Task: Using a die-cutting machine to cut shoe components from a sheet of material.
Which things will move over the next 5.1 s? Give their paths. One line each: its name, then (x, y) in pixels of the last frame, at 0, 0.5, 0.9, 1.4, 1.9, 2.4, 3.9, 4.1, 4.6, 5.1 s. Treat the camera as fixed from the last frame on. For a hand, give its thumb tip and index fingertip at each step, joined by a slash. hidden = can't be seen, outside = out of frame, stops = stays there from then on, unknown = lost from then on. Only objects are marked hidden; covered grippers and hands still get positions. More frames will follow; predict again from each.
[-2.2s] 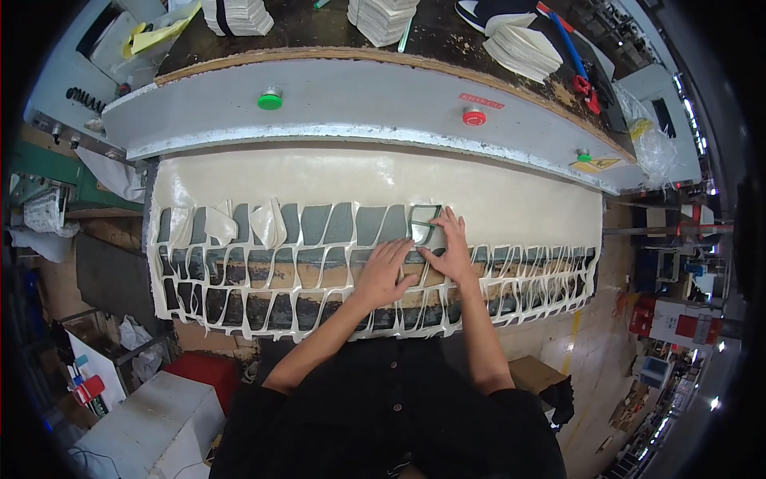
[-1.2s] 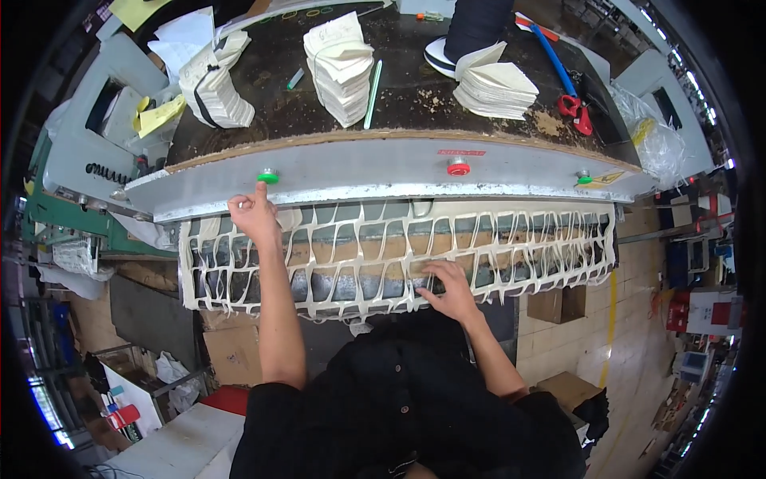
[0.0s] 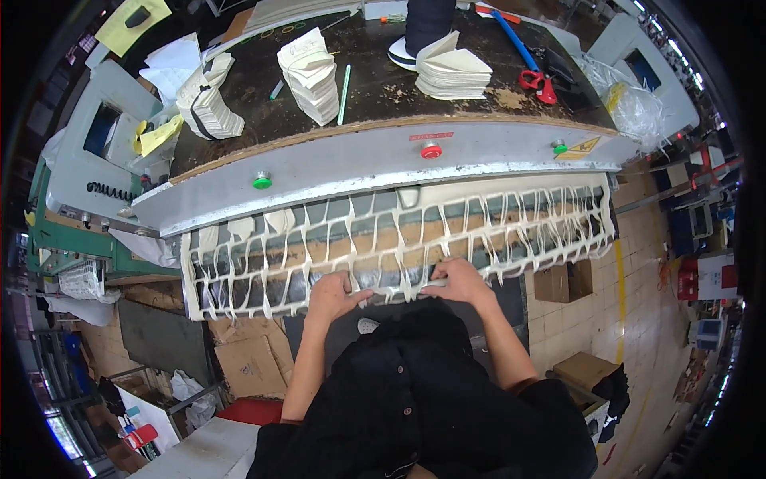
green metal cutting die: (409, 196) (434, 249) (445, 244) (439, 247) (435, 227) (425, 186) (433, 222) (430, 236) (460, 250) (438, 296)
cream sheet with lattice of cutouts: (389, 217) (383, 275) (383, 275) (383, 275) (383, 275) (380, 206) (384, 269) stops
worn sliding cutting table: (387, 238) (382, 299) (382, 299) (382, 299) (382, 299) (383, 228) (384, 295) stops
left hand: (370, 291)/(346, 284) (405, 297)/(398, 268) (407, 302)/(400, 277) (427, 270)/(424, 261) (423, 249)/(420, 239) (271, 195)/(261, 212) (417, 263)/(411, 245) (417, 272)/(411, 255) (421, 274)/(416, 259) (441, 307)/(428, 285)
right hand: (425, 284)/(438, 271) (426, 256)/(427, 227) (458, 257)/(441, 242) (445, 265)/(445, 244) (443, 248)/(446, 219) (434, 257)/(438, 237) (442, 223)/(428, 219) (441, 236)/(431, 233) (474, 252)/(464, 239) (442, 309)/(444, 296)

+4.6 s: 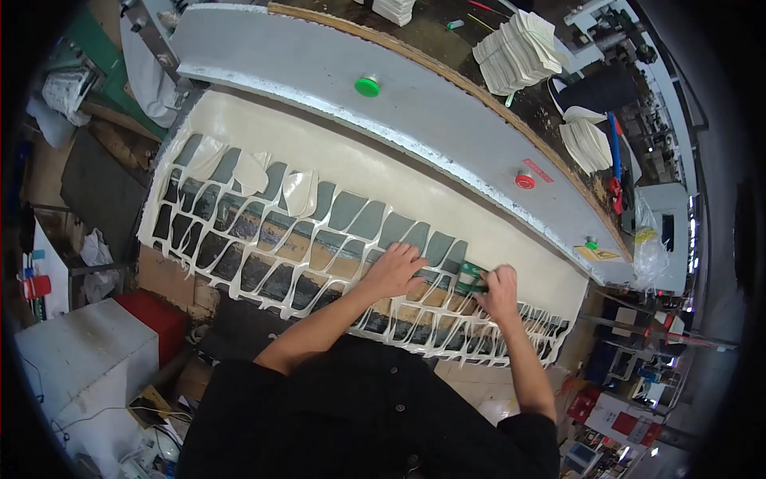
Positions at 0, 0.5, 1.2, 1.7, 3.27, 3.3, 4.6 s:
green metal cutting die: (470, 279) (441, 315) (469, 300) (474, 256) hidden hidden (489, 226)
cream sheet with lattice of cutouts: (359, 242) (359, 242) (359, 242) (359, 242) (424, 196) (424, 195) (392, 267)
worn sliding cutting table: (346, 269) (346, 269) (346, 269) (346, 269) (418, 218) (418, 216) (384, 287)
small stack of cream cut pieces: hidden (422, 314) (372, 251) (333, 216) stops
left hand: (422, 280)/(425, 263) (442, 328)/(434, 298) (363, 243)/(366, 219) (449, 285)/(451, 256) (450, 294)/(453, 275) (450, 292)/(453, 273) (476, 276)/(477, 242)
right hand: (478, 287)/(479, 271) (427, 325)/(432, 313) (459, 302)/(452, 294) (458, 276)/(473, 251) (555, 238)/(552, 252) (543, 245)/(540, 256) (491, 238)/(504, 228)

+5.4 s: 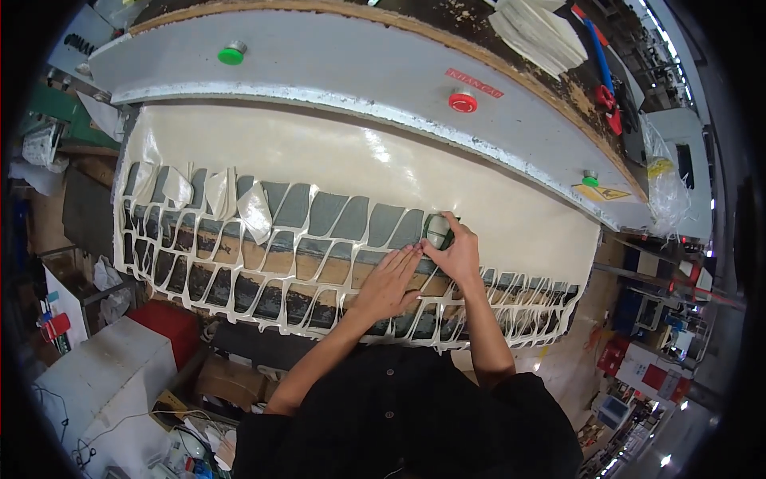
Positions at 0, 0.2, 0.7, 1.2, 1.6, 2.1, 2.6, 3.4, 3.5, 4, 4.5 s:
green metal cutting die: (438, 231) (440, 231) (436, 227) (437, 228) (437, 231) (432, 222) (426, 218) (427, 213) (427, 213) (424, 214) (254, 187)
left hand: (420, 293)/(416, 250) (420, 289)/(418, 250) (417, 283)/(416, 247) (416, 282)/(415, 247) (438, 264)/(435, 234) (443, 239)/(435, 228) (439, 235)/(428, 226) (437, 235)/(433, 225) (439, 232)/(435, 223) (443, 221)/(427, 218) (278, 218)/(268, 212)
right hand: (425, 241)/(442, 214) (428, 240)/(444, 211) (422, 236)/(443, 208) (424, 237)/(442, 210) (451, 226)/(460, 210) (471, 214)/(472, 216) (472, 213)/(473, 215) (466, 212)/(469, 215) (465, 212)/(468, 215) (451, 214)/(454, 215) (447, 219)/(450, 221)

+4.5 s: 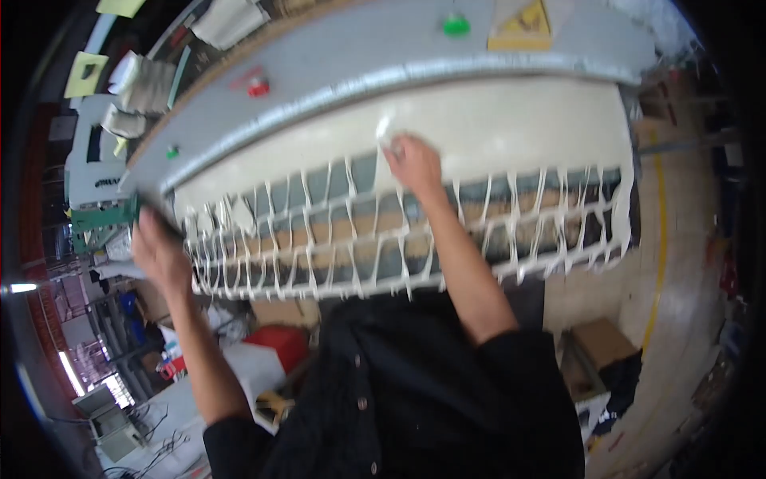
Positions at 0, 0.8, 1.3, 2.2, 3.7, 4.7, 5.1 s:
green metal cutting die: (158, 218) (293, 248) (321, 176) (389, 167) (359, 109) (371, 140) (376, 152)
cream sheet with lattice of cutouts: (349, 199) (349, 199) (349, 199) (349, 199) (289, 147) (261, 151) (213, 217)
worn sliding cutting table: (348, 228) (348, 228) (348, 228) (348, 228) (303, 171) (284, 177) (235, 240)
small stack of cream cut pieces: hidden (328, 222) (249, 202) stops
left hand: (146, 226)/(162, 225) (289, 240)/(298, 242) (326, 189)/(326, 182) (381, 195)/(373, 182) (337, 222)/(332, 215) (352, 224)/(328, 213) (384, 209)/(360, 173)
right hand: (378, 160)/(387, 160) (335, 213)/(327, 199) (399, 168)/(404, 136) (397, 189)/(390, 163) (422, 54)/(439, 67) (407, 220)/(420, 187) (394, 150)/(373, 144)

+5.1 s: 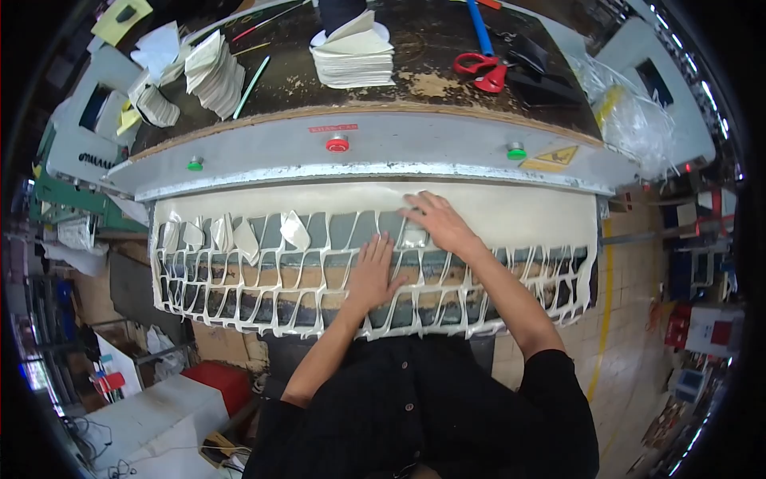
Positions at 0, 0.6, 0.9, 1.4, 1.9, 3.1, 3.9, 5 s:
green metal cutting die: (414, 228) (451, 248) (429, 246) (437, 250) (438, 238) hidden (437, 229) (460, 234)
cream sheet with lattice of cutouts: (357, 250) (357, 250) (357, 250) (357, 250) (357, 250) (382, 219) (371, 254) (371, 254)
worn sliding cutting table: (345, 277) (345, 277) (345, 277) (345, 277) (345, 277) (381, 249) (366, 273) (366, 273)
left hand: (402, 275)/(387, 240) (402, 297)/(387, 263) (401, 295)/(388, 264) (428, 302)/(423, 266) (426, 289)/(422, 255) (377, 284)/(358, 268) (419, 288)/(405, 254) (412, 281)/(409, 251)
right hand: (423, 227)/(407, 218) (452, 262)/(458, 239) (424, 276)/(441, 242) (430, 274)/(441, 247) (432, 263)/(442, 236) (441, 285)/(451, 268) (424, 241)/(439, 218) (475, 244)/(466, 221)

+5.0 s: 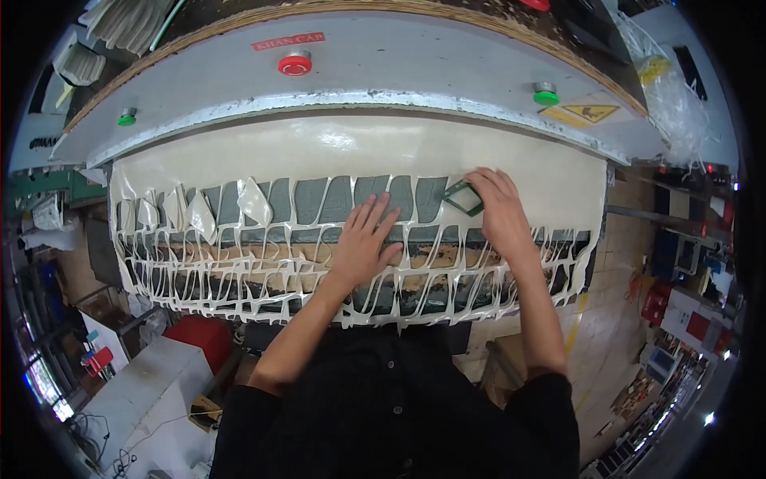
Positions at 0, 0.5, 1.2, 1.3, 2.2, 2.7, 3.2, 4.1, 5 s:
green metal cutting die: (466, 196) (462, 195) (459, 194) (460, 186) hidden hidden (468, 189) (452, 203) (510, 242)
cream sheet with lattice of cutouts: (341, 226) (341, 226) (341, 226) (341, 226) (358, 148) (349, 136) (348, 218) stops
worn sliding cutting table: (329, 254) (329, 254) (329, 254) (329, 254) (358, 183) (349, 172) (344, 247) stops
left hand: (399, 244)/(397, 207) (444, 217)/(441, 195) (439, 220)/(438, 209) (438, 215)/(437, 202) (357, 275)/(339, 257) (354, 274)/(336, 257) (445, 236)/(442, 197) (440, 243)/(437, 213) (477, 253)/(472, 227)
right hand: (481, 207)/(473, 178) (462, 213)/(477, 190) (459, 217)/(471, 195) (460, 209)/(474, 187) (432, 278)/(446, 259) (435, 271)/(445, 254) (471, 192)/(458, 185) (461, 213)/(451, 206) (506, 255)/(509, 242)

